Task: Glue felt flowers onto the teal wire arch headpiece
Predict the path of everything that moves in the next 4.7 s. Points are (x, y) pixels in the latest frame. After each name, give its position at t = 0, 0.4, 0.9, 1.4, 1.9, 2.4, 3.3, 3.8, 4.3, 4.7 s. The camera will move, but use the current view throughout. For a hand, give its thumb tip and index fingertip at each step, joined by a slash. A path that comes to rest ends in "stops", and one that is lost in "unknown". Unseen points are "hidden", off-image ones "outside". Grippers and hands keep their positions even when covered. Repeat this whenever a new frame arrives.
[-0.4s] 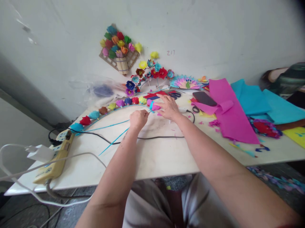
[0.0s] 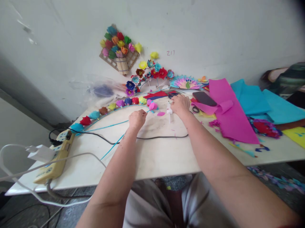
white hot glue gun: (170, 112) (171, 112) (173, 101) (168, 99) (166, 100) (166, 100) (167, 100) (166, 100) (167, 100) (170, 99)
right hand: (173, 102)/(171, 100) (175, 111)/(176, 108) (174, 105)/(175, 103) (167, 106)/(170, 109) (165, 108)/(169, 110) (164, 108)/(169, 110) (165, 106)/(171, 108) (163, 107)/(167, 109) (165, 107)/(169, 110) (167, 106)/(170, 109)

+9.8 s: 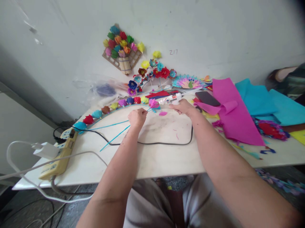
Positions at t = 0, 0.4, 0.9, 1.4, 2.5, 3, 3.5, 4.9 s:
left hand: (147, 112)/(145, 112) (146, 112)/(146, 112) (147, 111)/(147, 112) (148, 112)/(147, 113) (147, 113)/(147, 114) (147, 112)/(147, 114) (147, 113)/(147, 115) (146, 115)/(147, 118)

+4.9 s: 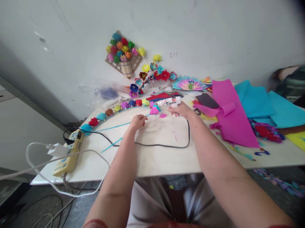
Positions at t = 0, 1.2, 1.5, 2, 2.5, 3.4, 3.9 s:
white hot glue gun: (171, 101) (173, 99) (173, 99) (168, 104) (165, 105) (163, 106) (162, 107)

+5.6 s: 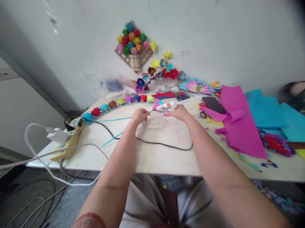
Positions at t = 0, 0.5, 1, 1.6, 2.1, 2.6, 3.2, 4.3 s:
white hot glue gun: (168, 106) (172, 104) (171, 105) (170, 105) (170, 105) (170, 105) (183, 107) hidden

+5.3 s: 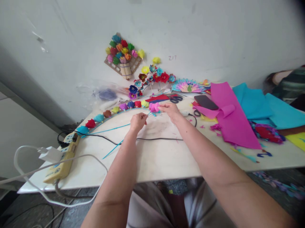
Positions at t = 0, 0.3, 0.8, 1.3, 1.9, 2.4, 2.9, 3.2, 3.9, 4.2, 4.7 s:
right hand: (159, 108)/(159, 107) (157, 108)/(158, 107) (156, 108)/(157, 108) (157, 109)/(156, 109) (158, 109)/(158, 109) (159, 109)/(161, 108) (165, 105)/(165, 104) (164, 106)/(163, 106) (164, 108)/(164, 109) (165, 108)/(164, 110) (166, 107)/(165, 105)

